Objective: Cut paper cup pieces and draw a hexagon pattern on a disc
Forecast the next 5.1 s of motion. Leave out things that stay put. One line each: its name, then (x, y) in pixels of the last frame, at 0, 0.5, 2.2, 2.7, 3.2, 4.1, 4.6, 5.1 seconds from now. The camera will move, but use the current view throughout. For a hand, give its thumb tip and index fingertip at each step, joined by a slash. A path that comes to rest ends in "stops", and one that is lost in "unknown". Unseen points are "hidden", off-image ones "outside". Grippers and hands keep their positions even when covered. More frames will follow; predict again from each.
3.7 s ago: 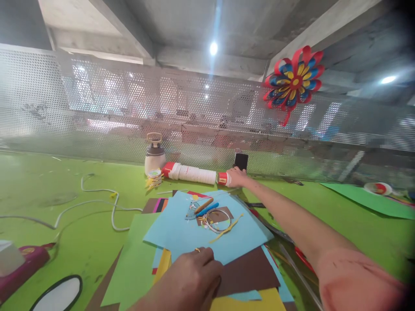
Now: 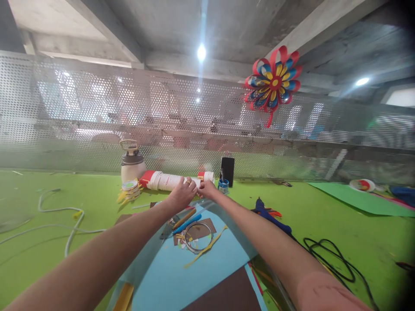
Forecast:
red and white paper cup: hidden (209, 186) (200, 295) (203, 289) (205, 282) (201, 290) (205, 284) (198, 297)
left hand: (194, 196)/(197, 188) (197, 193)/(198, 184) outside/(203, 260) unknown
right hand: (194, 189)/(195, 188) (208, 187)/(209, 185) (195, 184)/(197, 181) (203, 179)/(204, 174) (205, 180)/(206, 174) (201, 185)/(201, 180) (197, 179)/(197, 174) (206, 175)/(205, 169)

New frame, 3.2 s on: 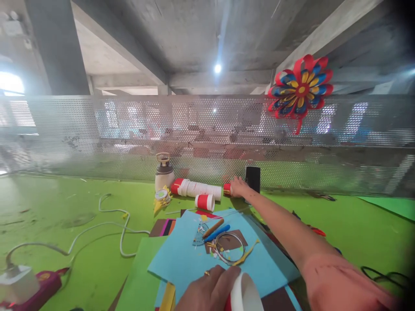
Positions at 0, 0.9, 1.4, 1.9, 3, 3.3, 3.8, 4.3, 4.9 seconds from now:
red and white paper cup: (241, 295) (238, 302) (241, 297) (238, 307) (200, 250) (197, 249) (201, 253) (208, 256) outside
large scissors with red and yellow handles: (332, 294) (332, 294) (332, 294) (332, 294) (336, 289) (346, 295) outside (292, 280) outside
left hand: outside/(237, 268) outside/(239, 278) outside/(239, 283) outside/(238, 269) (203, 243)/(206, 240) (203, 242)/(207, 238) (196, 241)/(214, 237) (213, 267)/(214, 241) outside/(244, 267)
right hand: (229, 189)/(229, 184) (225, 194)/(225, 189) (221, 188)/(221, 183) (230, 185)/(229, 179) (337, 290)/(328, 273) (350, 299)/(340, 285) outside/(350, 298) (279, 282)/(269, 258) outside/(278, 275)

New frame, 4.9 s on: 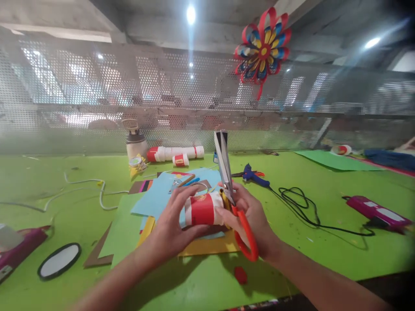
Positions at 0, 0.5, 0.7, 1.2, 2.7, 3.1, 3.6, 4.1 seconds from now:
red and white paper cup: (204, 209) (202, 200) (198, 199) (189, 194) (166, 179) (166, 178) (170, 182) (174, 185)
large scissors with red and yellow handles: (233, 206) (237, 206) (235, 207) (226, 210) (200, 231) (200, 229) stops
left hand: (204, 221)/(199, 189) (194, 202)/(193, 185) (187, 196)/(189, 181) (185, 194)/(186, 178) (162, 179)/(171, 168) (162, 180)/(166, 166) (167, 184)/(170, 169) (170, 187)/(171, 169)
right hand: (214, 211)/(219, 188) (215, 209)/(219, 191) (213, 211)/(216, 193) (212, 210)/(213, 196) (207, 229)/(202, 235) (205, 231)/(202, 236) (207, 228)/(203, 237) (206, 228)/(201, 236)

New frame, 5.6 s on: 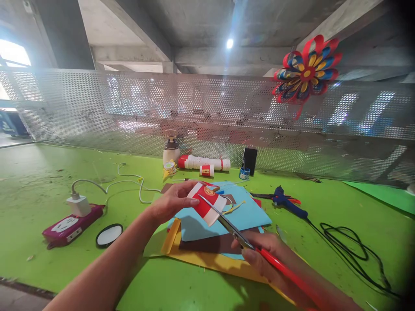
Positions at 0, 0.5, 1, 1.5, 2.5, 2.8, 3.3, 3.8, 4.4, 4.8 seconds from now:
red and white paper cup: (207, 203) (206, 203) (206, 203) (205, 206) (203, 187) (206, 189) (211, 195) (211, 193) stops
large scissors with red and yellow handles: (248, 244) (247, 243) (250, 244) (249, 247) (249, 231) (248, 230) (248, 228) (250, 232) (250, 235) (249, 236)
left hand: (199, 203)/(209, 187) (199, 203)/(209, 187) (198, 204)/(209, 187) (199, 209)/(209, 189) (204, 194)/(198, 180) (206, 197)/(201, 181) (211, 205)/(210, 186) (211, 203)/(208, 185) (213, 203)/(205, 182) (212, 202)/(205, 181)
right hand: (239, 250)/(234, 255) (244, 248)/(235, 257) (244, 251)/(239, 261) (239, 257)/(243, 263) (237, 237)/(239, 244) (238, 240)/(243, 232) (242, 241)/(243, 219) (243, 242)/(242, 225) (247, 241)/(244, 239) (254, 242)/(245, 238)

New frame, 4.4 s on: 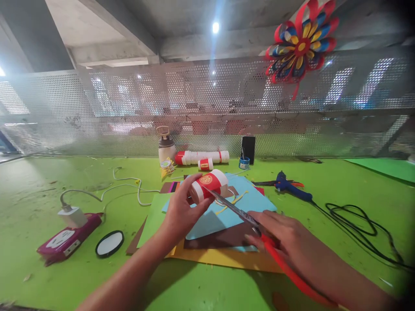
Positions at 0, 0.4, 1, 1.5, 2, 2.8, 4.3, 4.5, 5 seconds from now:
left hand: (213, 198)/(203, 177) (212, 197)/(202, 176) (206, 192)/(200, 174) (206, 193)/(200, 175) (206, 191)/(201, 174) (204, 187)/(203, 173) (203, 187)/(211, 185) (203, 188)/(208, 186) (206, 191)/(211, 185)
right hand: (252, 233)/(249, 232) (260, 233)/(251, 230) (265, 229)/(247, 220) (260, 232)/(246, 230) (246, 231)/(243, 234) (246, 232)/(245, 237) (249, 229)/(248, 235) (250, 228)/(254, 240) unknown

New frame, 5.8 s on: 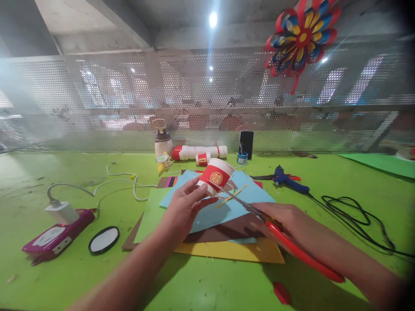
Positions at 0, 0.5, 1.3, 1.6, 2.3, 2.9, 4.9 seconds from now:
right hand: (253, 220)/(253, 229) (252, 221)/(252, 229) (249, 220)/(246, 226) (250, 220)/(251, 229) (249, 222)/(246, 229) (245, 228)/(240, 229) (245, 224)/(243, 226)

